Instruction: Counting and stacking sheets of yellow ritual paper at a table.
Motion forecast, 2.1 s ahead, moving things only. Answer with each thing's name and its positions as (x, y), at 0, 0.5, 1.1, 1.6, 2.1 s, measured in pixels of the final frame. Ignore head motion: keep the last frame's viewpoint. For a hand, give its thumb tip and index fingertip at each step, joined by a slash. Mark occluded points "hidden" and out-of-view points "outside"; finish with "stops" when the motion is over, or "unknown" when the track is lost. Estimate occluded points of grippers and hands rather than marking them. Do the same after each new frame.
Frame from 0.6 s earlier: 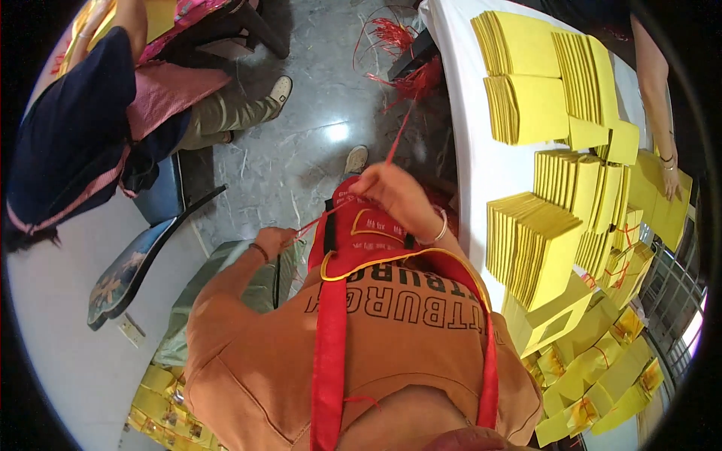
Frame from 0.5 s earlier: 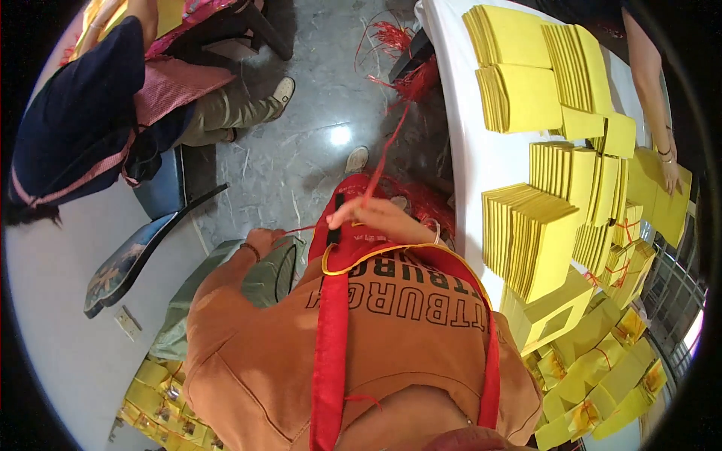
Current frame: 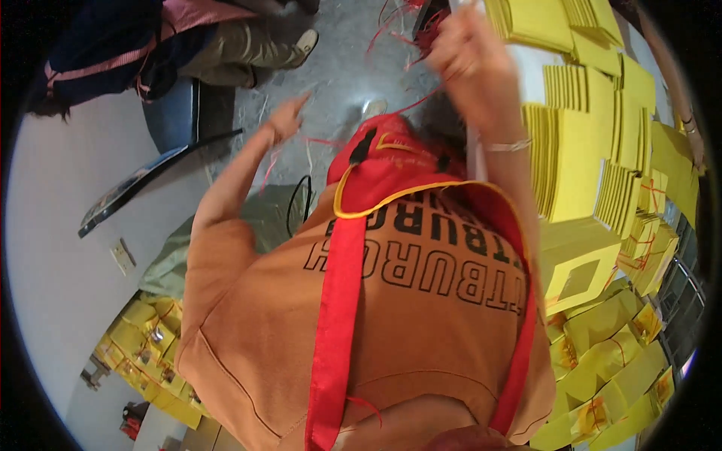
red plastic string: (413, 105) (625, 164) (617, 186) (600, 165) (599, 164)
left hand: (298, 118)/(308, 94) (571, 130)/(574, 148) (564, 170)/(561, 164) (581, 157)/(574, 152) (564, 159)/(560, 154)

